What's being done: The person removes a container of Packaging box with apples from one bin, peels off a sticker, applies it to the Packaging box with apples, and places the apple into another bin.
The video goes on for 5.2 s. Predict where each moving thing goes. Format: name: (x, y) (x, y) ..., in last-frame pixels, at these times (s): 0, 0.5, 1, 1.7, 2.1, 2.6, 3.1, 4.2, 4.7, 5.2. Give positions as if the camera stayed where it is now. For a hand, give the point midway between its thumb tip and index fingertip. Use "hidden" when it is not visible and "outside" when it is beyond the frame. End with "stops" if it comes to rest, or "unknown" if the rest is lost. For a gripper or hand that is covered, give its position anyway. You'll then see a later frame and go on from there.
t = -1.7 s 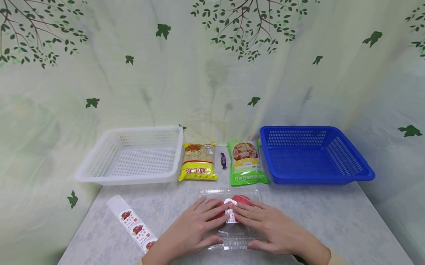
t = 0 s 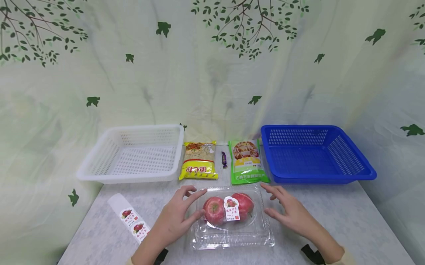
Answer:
clear plastic box of apples: (232, 216) (232, 217) (233, 217) (257, 185) (281, 161) (300, 144) (308, 141) (310, 150) stops
left hand: (201, 201) (199, 209) (200, 214) (222, 182) (243, 156) (267, 138) (280, 133) (284, 147) (283, 151) unknown
right hand: (255, 197) (251, 208) (251, 209) (279, 176) (302, 151) (319, 133) (324, 130) (323, 144) stops

